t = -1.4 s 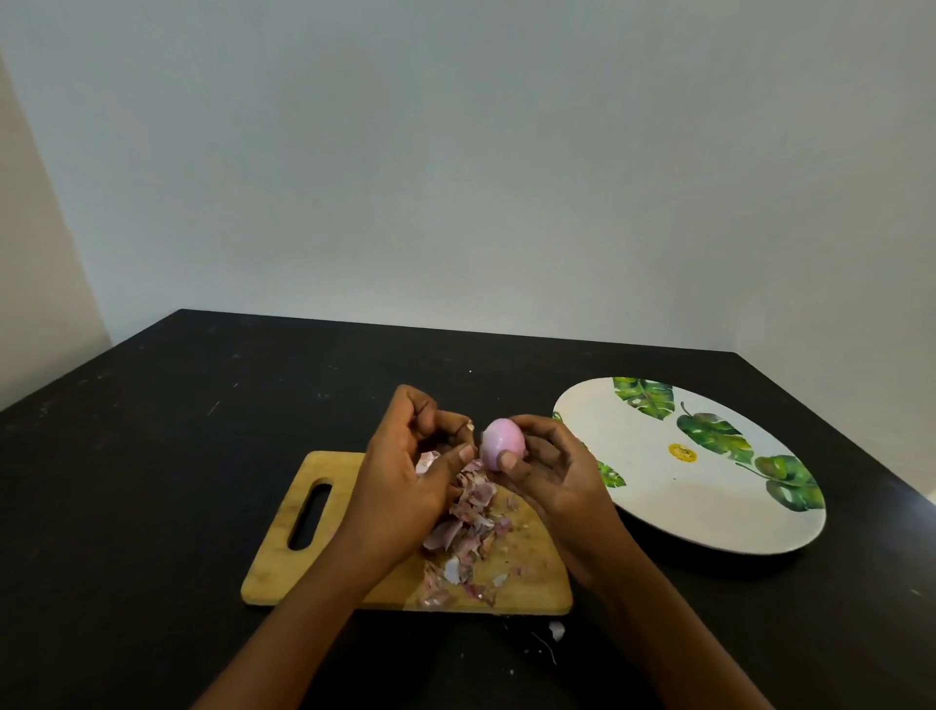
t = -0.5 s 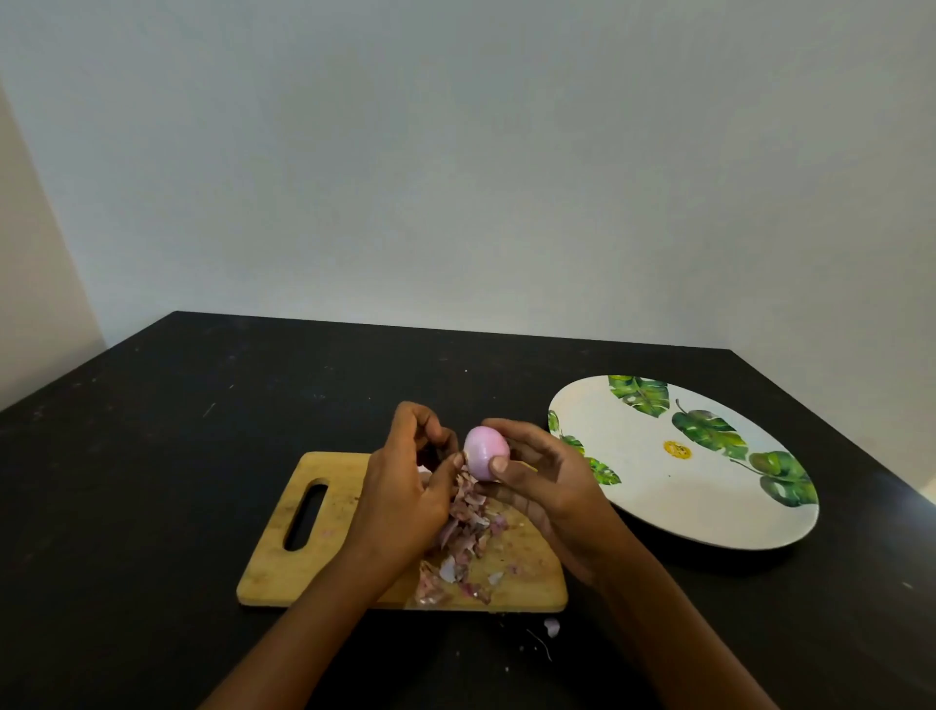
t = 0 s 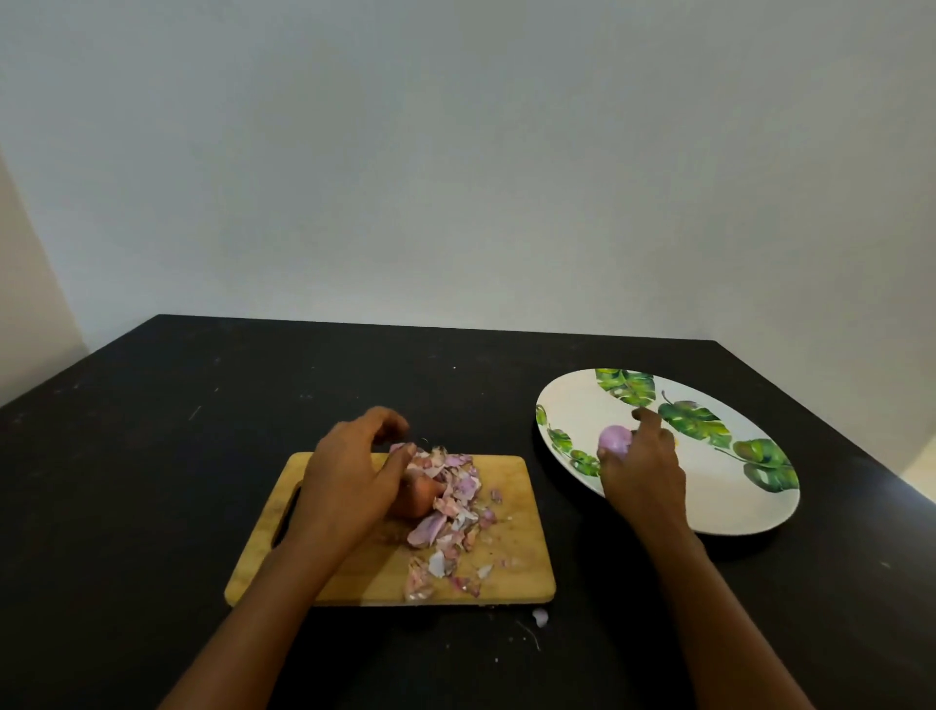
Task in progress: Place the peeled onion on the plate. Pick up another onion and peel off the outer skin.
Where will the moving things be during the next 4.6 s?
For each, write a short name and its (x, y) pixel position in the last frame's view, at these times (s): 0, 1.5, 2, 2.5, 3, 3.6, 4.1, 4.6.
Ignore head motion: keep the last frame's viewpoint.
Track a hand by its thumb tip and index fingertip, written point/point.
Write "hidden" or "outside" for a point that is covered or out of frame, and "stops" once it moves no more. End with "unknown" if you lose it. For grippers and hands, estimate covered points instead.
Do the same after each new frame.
reddish onion with pointed tip: (414, 495) (472, 463) (469, 469) (475, 467) (464, 471) (473, 465) (468, 484) (491, 462)
left hand: (411, 442)/(410, 416) (457, 446)/(467, 425) (449, 457)/(461, 443) (454, 463)/(430, 432) (437, 461)/(415, 438) (452, 455)/(436, 430) (451, 447)/(416, 410) (438, 450)/(429, 424)
right hand: (603, 450)/(634, 411) (448, 475)/(453, 433) (449, 482)/(450, 439) (454, 483)/(462, 438) (440, 487)/(451, 443) (453, 473)/(457, 438) (476, 466)/(443, 448) (492, 429)/(459, 448)

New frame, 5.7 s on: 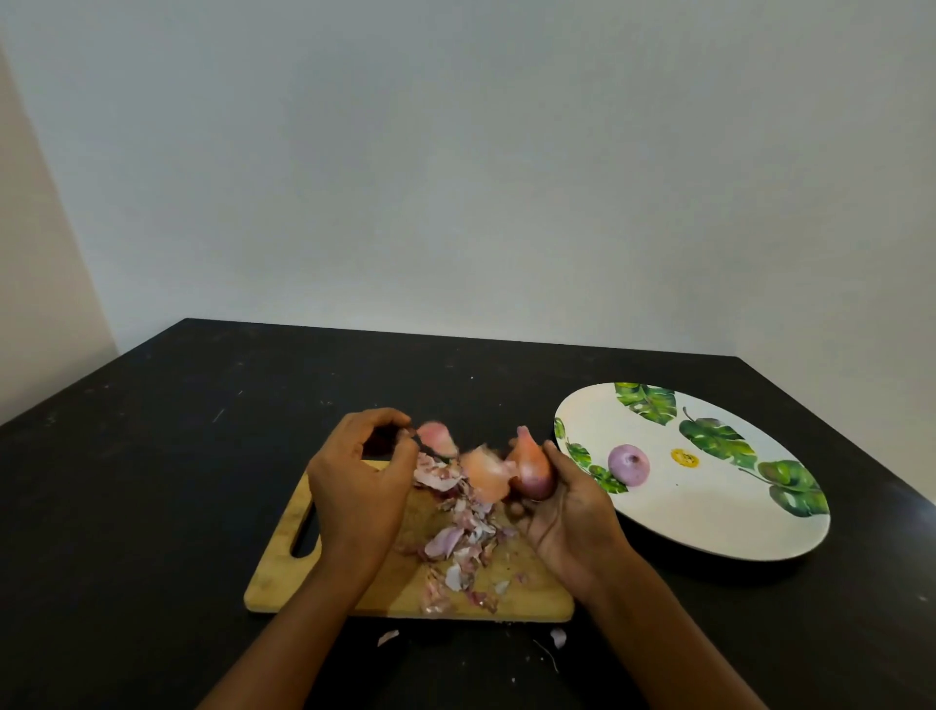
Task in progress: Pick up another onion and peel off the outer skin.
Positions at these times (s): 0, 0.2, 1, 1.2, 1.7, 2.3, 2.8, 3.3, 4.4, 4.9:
reddish onion with pointed tip: (529, 467) (539, 465) (503, 469) (523, 459) (496, 469) (481, 490) (480, 488) (477, 491) (497, 476) (504, 473)
left hand: (409, 430)/(409, 414) (389, 426)/(393, 410) (467, 468)/(470, 446) (447, 449)/(446, 435) (463, 451)/(466, 441) (470, 466)/(457, 426) (470, 456)/(448, 414) (467, 458)/(452, 433) (458, 461)/(441, 461) (460, 456)/(437, 435)
right hand: (537, 443)/(503, 448) (545, 439)/(509, 448) (507, 447)/(490, 450) (528, 436)/(507, 443) (508, 447)/(481, 447) (484, 472)/(465, 461) (482, 476)/(473, 459) (481, 479)/(470, 463) (457, 494)/(503, 454) (466, 485)/(504, 446)

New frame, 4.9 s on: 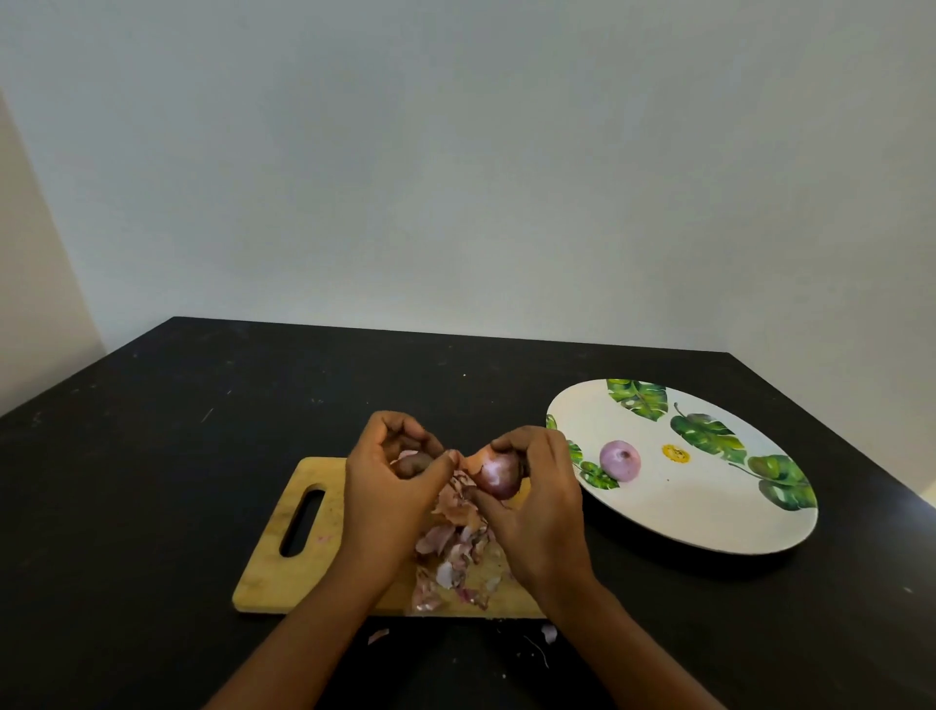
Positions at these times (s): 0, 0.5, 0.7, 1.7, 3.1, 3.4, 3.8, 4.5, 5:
reddish onion with pointed tip: (494, 470) (484, 465) (486, 455) (495, 469) (485, 478) (484, 480) (483, 481) (487, 488) (492, 476)
left hand: (451, 453)/(427, 433) (415, 443)/(399, 426) (409, 438)/(398, 427) (473, 472)/(478, 435) (465, 467)/(471, 447) (464, 471)/(455, 449) (465, 473)/(447, 433) (480, 460)/(452, 432) (467, 467)/(455, 432)
right hand: (456, 482)/(494, 443) (456, 488)/(484, 437) (468, 470)/(491, 425) (502, 450)/(466, 441) (475, 481)/(469, 450) (470, 488)/(468, 457) (467, 490)/(466, 458) (478, 461)/(460, 460) (495, 452)/(474, 455)

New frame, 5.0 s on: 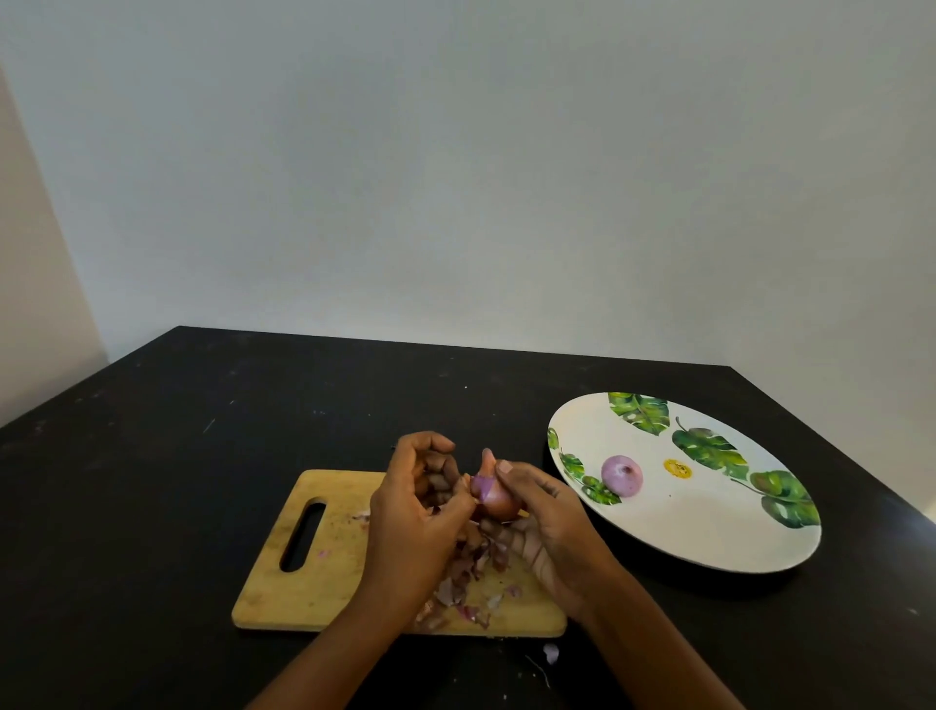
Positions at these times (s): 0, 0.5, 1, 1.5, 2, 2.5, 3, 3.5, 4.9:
reddish onion with pointed tip: (494, 492) (512, 477) (489, 478) (483, 476) (484, 474) (488, 474) (487, 476) (500, 466) (486, 481)
left hand: (470, 483)/(457, 447) (452, 477)/(449, 440) (490, 505)/(484, 457) (471, 502)/(473, 447) (469, 502)/(465, 449) (482, 502)/(465, 427) (473, 498)/(463, 442) (480, 508)/(468, 445) (471, 490)/(463, 462)
right hand: (497, 467)/(476, 470) (519, 454)/(505, 458) (504, 473)/(480, 457) (493, 470)/(474, 459) (493, 471)/(476, 458) (502, 467)/(477, 460) (496, 469)/(477, 463) (517, 458)/(493, 458) (481, 501)/(481, 458)

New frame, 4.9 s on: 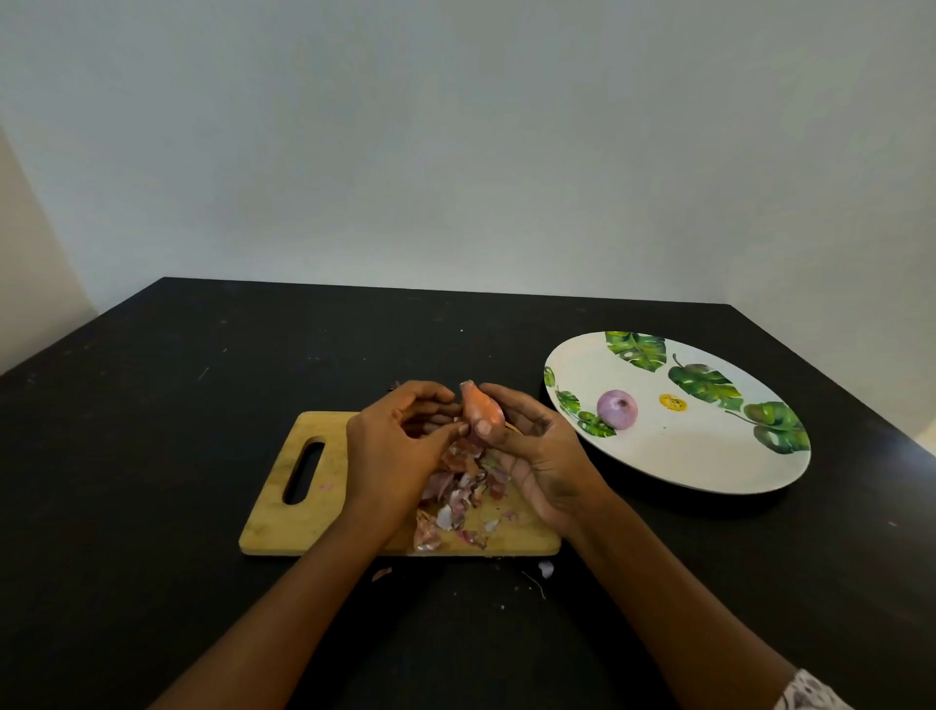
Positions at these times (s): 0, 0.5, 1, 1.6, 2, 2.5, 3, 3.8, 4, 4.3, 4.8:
left hand: (466, 422)/(458, 394) (462, 414)/(454, 391) (457, 418)/(453, 395) (463, 413)/(458, 375) (487, 431)/(474, 376) (473, 429)/(465, 366) (466, 403)/(445, 362) (453, 397)/(437, 370) (453, 402)/(443, 371) (450, 397)/(435, 360) (448, 391)/(423, 358)
right hand: (476, 432)/(476, 392) (465, 430)/(471, 393) (463, 440)/(474, 403) (464, 432)/(482, 390) (482, 393)/(479, 379) (465, 407)/(475, 379) (483, 398)/(472, 370) (490, 391)/(455, 389) (492, 392)/(455, 396) (486, 392)/(450, 390) (454, 427)/(450, 389)

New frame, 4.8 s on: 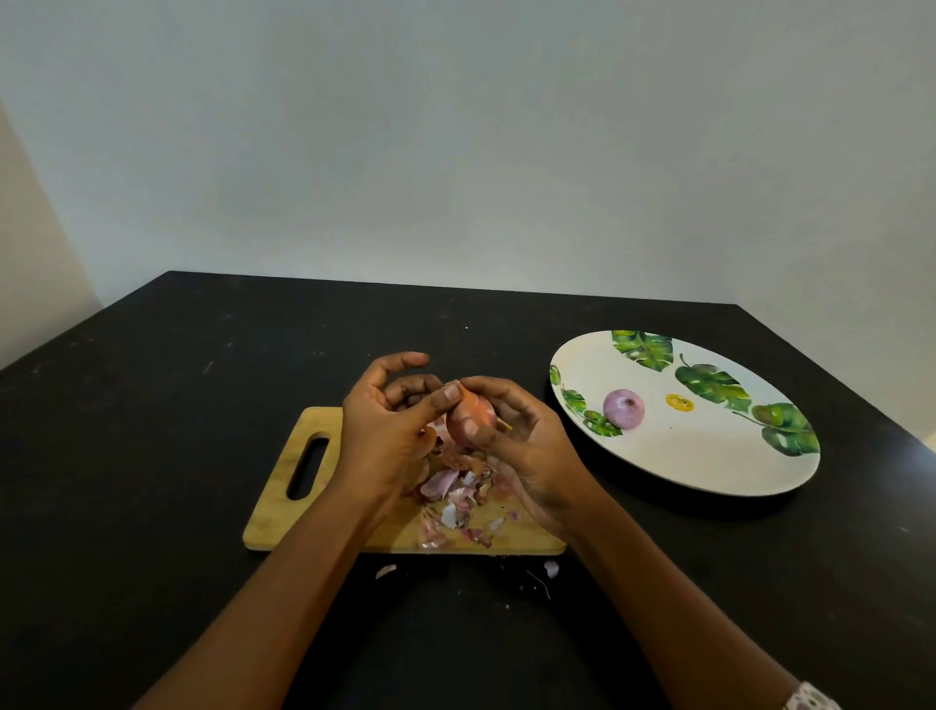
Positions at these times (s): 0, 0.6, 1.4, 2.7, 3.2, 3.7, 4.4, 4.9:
reddish onion with pointed tip: (471, 419) (472, 415) (481, 416) (479, 419) (472, 420) (463, 419) (497, 416) (490, 420)
left hand: (455, 388)/(429, 355) (443, 388)/(417, 392) (439, 385)/(404, 358) (439, 386)/(437, 363) (415, 376)/(403, 351) (394, 365)/(377, 345) (424, 395)/(433, 388) (459, 416)/(464, 386)
right hand: (461, 425)/(457, 387) (448, 431)/(459, 386) (455, 432)/(462, 385) (452, 444)/(467, 389) (447, 446)/(462, 387) (438, 447)/(459, 385) (458, 433)/(498, 375) (456, 438)/(489, 384)

